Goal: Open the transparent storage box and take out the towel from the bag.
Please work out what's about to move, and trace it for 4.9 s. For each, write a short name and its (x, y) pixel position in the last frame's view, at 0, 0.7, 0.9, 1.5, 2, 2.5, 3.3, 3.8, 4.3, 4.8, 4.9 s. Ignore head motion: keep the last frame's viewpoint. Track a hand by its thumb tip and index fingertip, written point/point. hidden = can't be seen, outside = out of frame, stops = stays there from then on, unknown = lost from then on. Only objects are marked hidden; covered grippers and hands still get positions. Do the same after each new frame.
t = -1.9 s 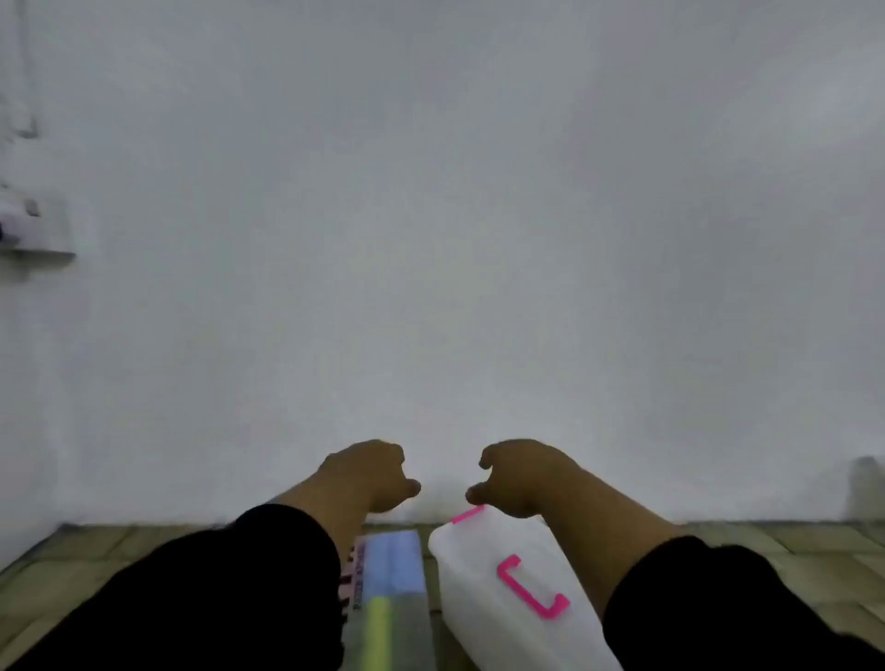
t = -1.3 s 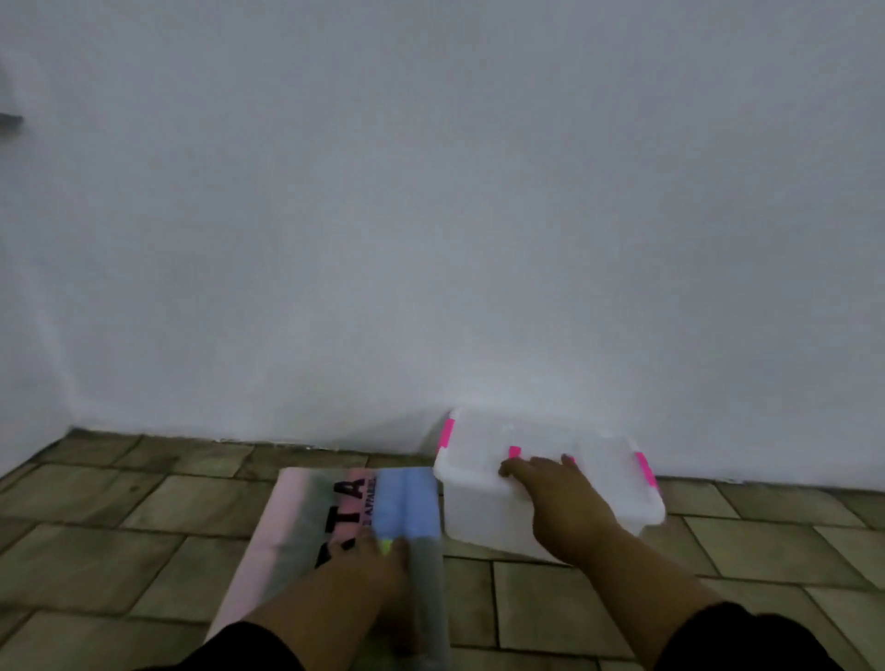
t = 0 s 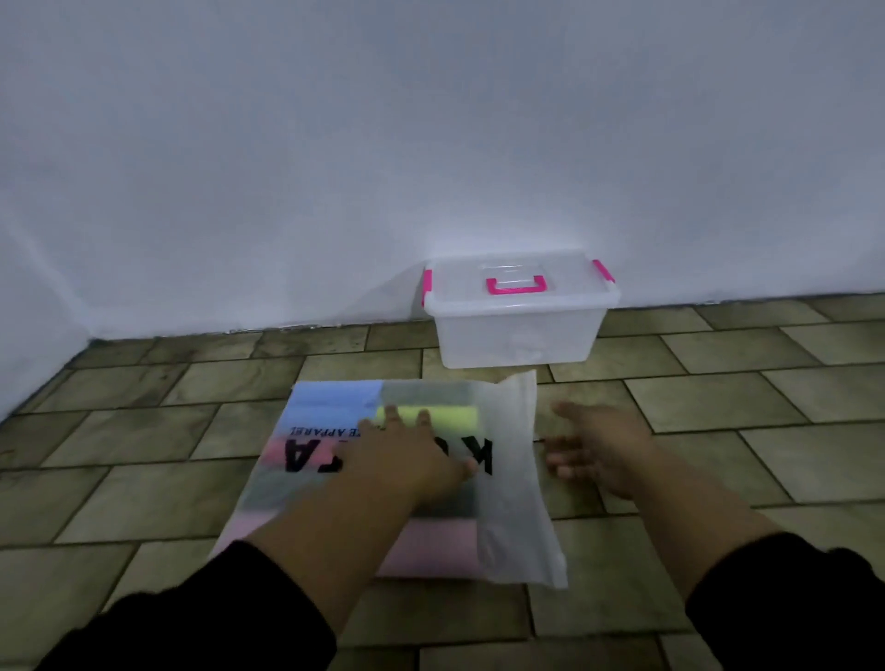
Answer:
frosted KURTA plastic bag: (394, 477) (395, 476) (389, 479) (397, 465) (403, 469) (385, 473) (371, 468) (376, 469) (367, 468) stops
dark green rolled towel: hidden (437, 446) (437, 446) (437, 446) (437, 446) (437, 446) (437, 446) (437, 446) (449, 421) (463, 414) (474, 410)
dark green rolled towel: (442, 498) (460, 457) stops
left hand: (473, 462)/(426, 408) (543, 516)/(513, 445) (603, 571)/(585, 550) (558, 540)/(554, 536) (531, 405)/(509, 430) (530, 447)/(508, 452) (462, 428)/(446, 434) (441, 448)/(435, 401) (446, 447)/(438, 395) (453, 445)/(440, 390) (454, 444)/(441, 394)
right hand: (552, 409)/(551, 420) (575, 543)/(583, 563) (576, 553)/(586, 563) (529, 385)/(537, 389) (559, 480)/(533, 474) (516, 498)/(538, 489) (505, 487)/(484, 452) (515, 467)/(527, 493) (462, 439)/(475, 422) (476, 445)/(478, 426) (500, 438)/(488, 418)

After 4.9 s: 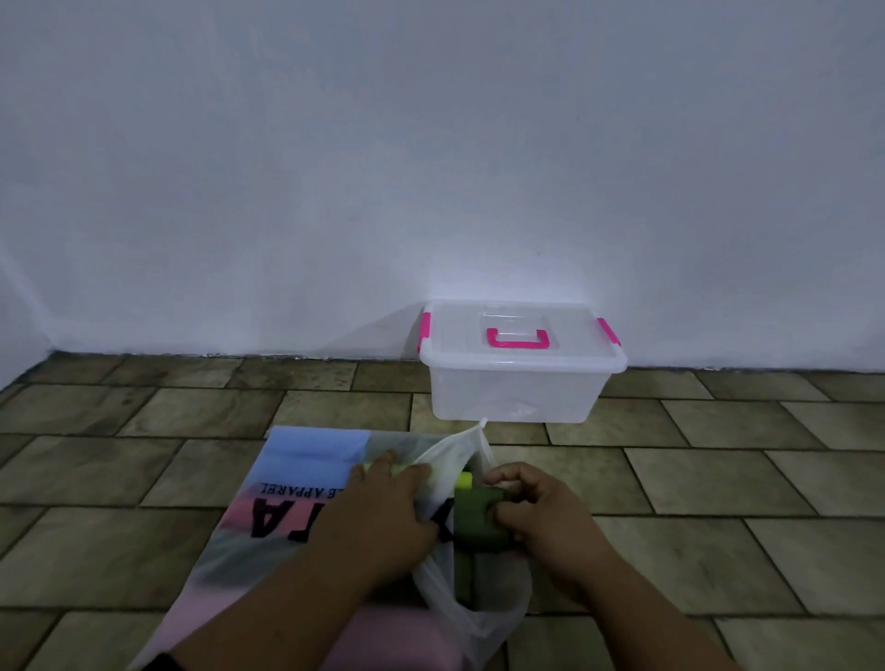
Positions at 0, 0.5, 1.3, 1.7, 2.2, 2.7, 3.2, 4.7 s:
frosted KURTA plastic bag: (346, 540) (353, 540) (360, 533) (364, 532) (373, 533) (363, 527) (362, 523) (353, 548)
dark green rolled towel: (478, 517) (536, 453) (500, 451) stops
neon yellow rolled towel: (422, 477) (422, 477) (457, 490) (587, 426) (536, 459) stops
dark green rolled towel: (407, 445) hidden hidden hidden (448, 477) (448, 472) (454, 469) (578, 494)
dark green rolled towel: (465, 578) (465, 578) (465, 578) (465, 578) (465, 578) (465, 578) (465, 578) (491, 583)
left hand: (442, 519)/(431, 455) (444, 501)/(438, 440) (428, 487)/(435, 427) (447, 479)/(432, 433) (429, 465)/(436, 421) (427, 451)/(431, 397) (434, 450)/(446, 426) (423, 559)/(412, 447)
right hand: (494, 516)/(482, 492) (560, 472)/(567, 452) (465, 511)/(466, 479) (610, 453)/(630, 439) (462, 499)/(469, 494) (441, 487)/(458, 450) (449, 488)/(445, 453) (530, 542)/(508, 508)

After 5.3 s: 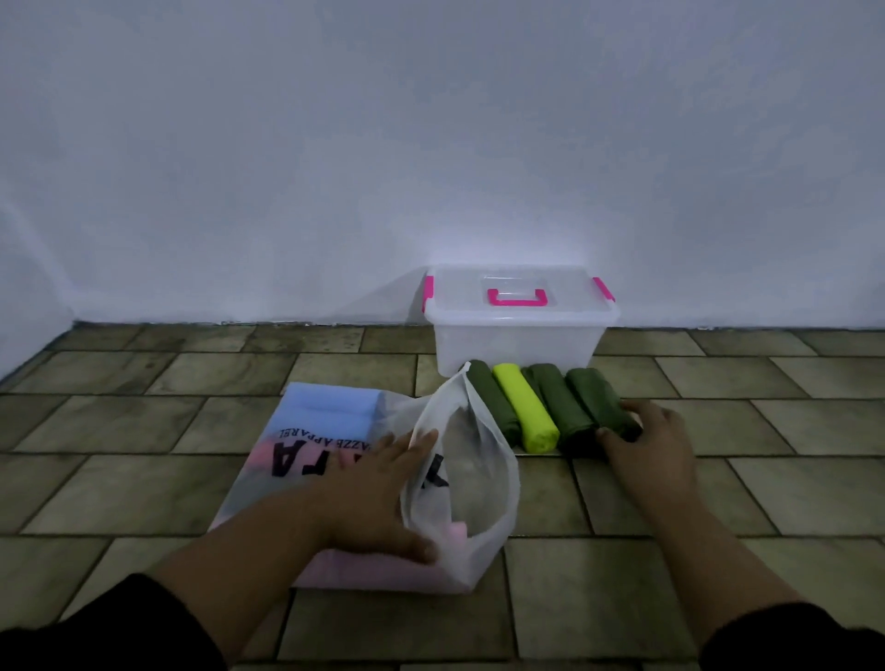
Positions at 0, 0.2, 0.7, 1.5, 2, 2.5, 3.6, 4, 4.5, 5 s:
frosted KURTA plastic bag: (371, 484) (365, 485) (365, 475) (370, 486) (376, 485) (388, 490) (377, 469) stops
dark green rolled towel: (603, 404) (623, 432) stops
light pink rolled towel: (387, 560) (387, 560) (423, 522) (600, 382) (589, 384) stops
blue rolled towel: (332, 398) (332, 398) (332, 398) (332, 398) (332, 398) (343, 402) (470, 466) (470, 466) (470, 471) (524, 369)
blue rolled towel: (319, 425) (319, 425) (319, 425) (319, 425) (319, 425) (343, 427) (426, 428) (459, 429) stops
red rolled towel: (301, 458) (301, 458) (301, 458) (301, 458) (323, 459) (337, 459) (448, 498) stops
dark green loosely rolled towel: (270, 493) (270, 493) (270, 493) (270, 493) (301, 497) (323, 500) hidden hidden hidden hidden
light pink rolled towel: hidden hidden (250, 545) (250, 545) (250, 545) (301, 554) (267, 492) stops
left hand: (432, 552)/(433, 423) (404, 581)/(437, 442) (459, 500)/(431, 415) (442, 524)/(423, 432) (372, 426)/(340, 389) (283, 424)/(285, 442) (500, 426)/(448, 349) (423, 428)/(409, 395) (418, 448)/(422, 398) (423, 439)/(425, 395)
right hand: (599, 432)/(618, 406) (481, 490)/(467, 466) (464, 535)/(458, 497) (616, 397)/(636, 375) (499, 436)/(523, 393) (498, 530)/(516, 468) (503, 555)/(518, 480) (500, 527)/(509, 460) (486, 503)/(481, 463) (544, 400)/(551, 370)

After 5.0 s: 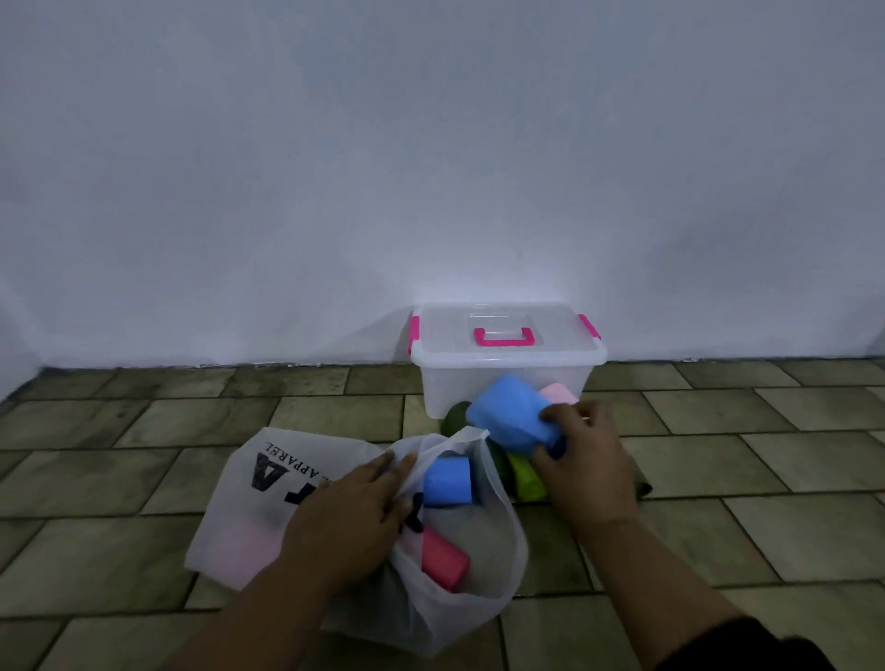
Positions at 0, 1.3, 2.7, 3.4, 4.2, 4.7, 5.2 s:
frosted KURTA plastic bag: (357, 533) (352, 535) (332, 551) (319, 565) (335, 565) (341, 556) (349, 557)
blue rolled towel: (445, 481) (582, 504) (592, 561) stops
red rolled towel: (437, 556) (437, 556) (537, 547) (545, 567) stops
dark green loosely rolled towel: hidden hidden (420, 586) (413, 626) (463, 552) (602, 531) (619, 554)
light pink rolled towel: (242, 553) (242, 553) (242, 553) (242, 553) (242, 553) (242, 553) (281, 565)
left hand: (411, 492)/(413, 443) (412, 505)/(405, 455) (385, 551)/(372, 482) (374, 569)/(359, 499) (383, 575)/(364, 503) (393, 564)/(382, 498) (221, 521)/(190, 527)
right hand: (536, 446)/(541, 415) (615, 538)/(628, 509) (544, 612)/(545, 566) (397, 627)/(401, 544) (510, 554)/(490, 515) (636, 583)/(663, 561) (426, 654)/(452, 559)

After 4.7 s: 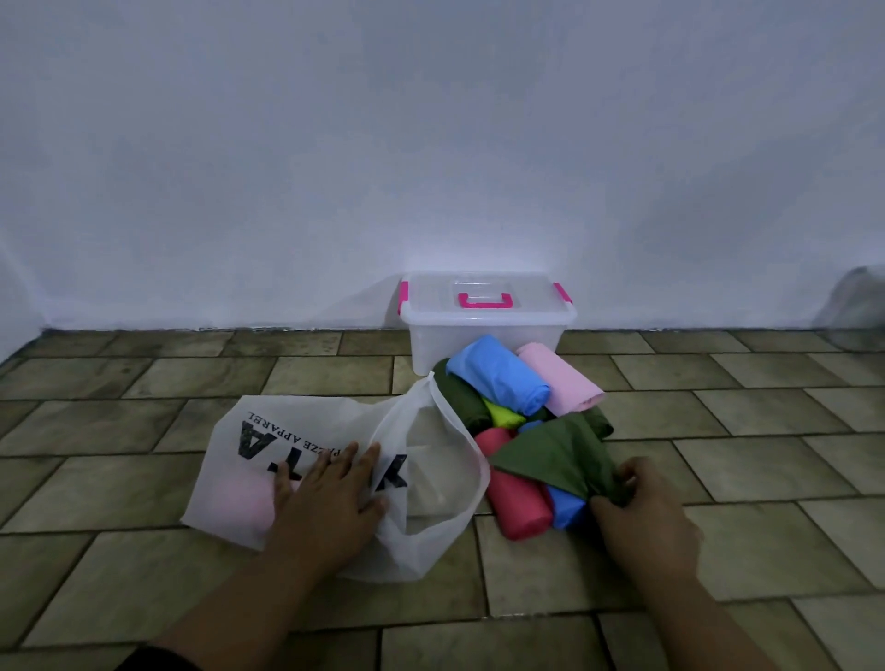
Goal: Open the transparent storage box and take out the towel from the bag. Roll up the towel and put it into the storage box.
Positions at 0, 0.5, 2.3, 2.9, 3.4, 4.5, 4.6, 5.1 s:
frosted KURTA plastic bag: (339, 477) (346, 478) (265, 405) (294, 379) stops
blue rolled towel: (559, 495) (559, 495) (559, 495) (559, 495) (483, 498) (472, 484) stops
red rolled towel: (512, 484) (512, 484) (512, 484) (512, 484) (446, 480) (449, 456) stops
dark green loosely rolled towel: (564, 457) (573, 464) (573, 464) (565, 461) (493, 454) hidden hidden hidden
light pink rolled towel: (242, 498) (281, 501) (431, 440) (436, 435) (412, 419) (407, 424) stops
left hand: (384, 486)/(374, 434) (230, 452)/(201, 460) (376, 387)/(348, 402) (434, 386)/(411, 354) (443, 439)/(413, 411) (394, 305)/(402, 310) (389, 306)/(396, 311) (428, 314)/(392, 292)
right hand: (591, 499)/(614, 480) (413, 546)/(435, 478) (436, 492)/(432, 460) (564, 420)/(564, 389) (505, 472)/(510, 469) (548, 297)/(549, 308) (550, 303)/(553, 316) (509, 321)/(504, 305)

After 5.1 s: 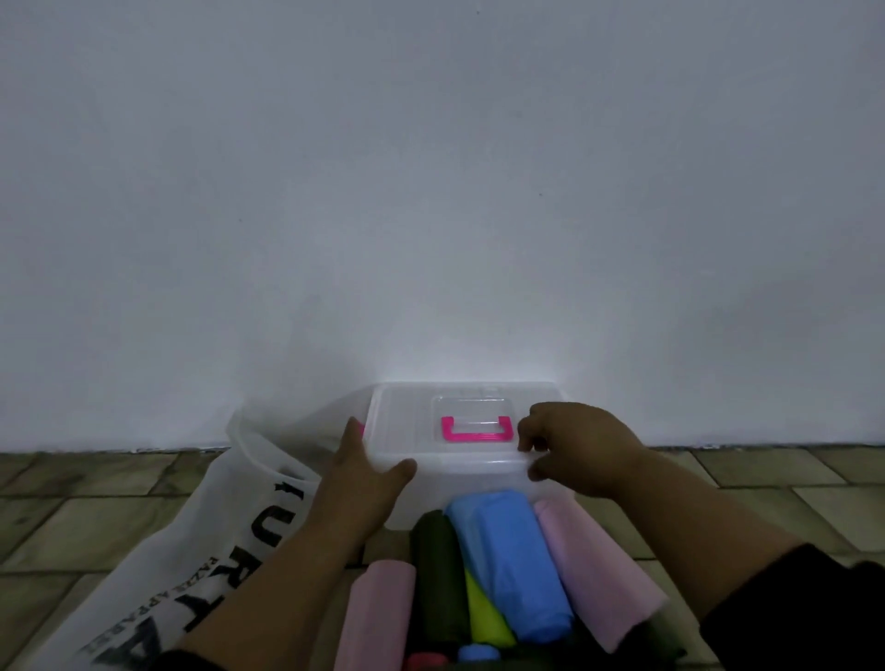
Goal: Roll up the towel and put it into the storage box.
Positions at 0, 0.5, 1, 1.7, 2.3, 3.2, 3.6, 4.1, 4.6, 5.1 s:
box lid with pink handle: (476, 423) (672, 393) (691, 544) (687, 556) stops
light pink rolled towel: (376, 616) (376, 616) (376, 616) (376, 616) (376, 616) (376, 616) (376, 616) (376, 616) (376, 616) (386, 582)
left hand: (412, 457)/(367, 419) (423, 457)/(370, 418) (423, 458)/(367, 420) outside outside outside outside outside outside (398, 653)/(392, 567)
right hand: (524, 469)/(515, 442) (712, 474)/(748, 478) (638, 539)/(643, 543) outside outside outside outside outside outside outside

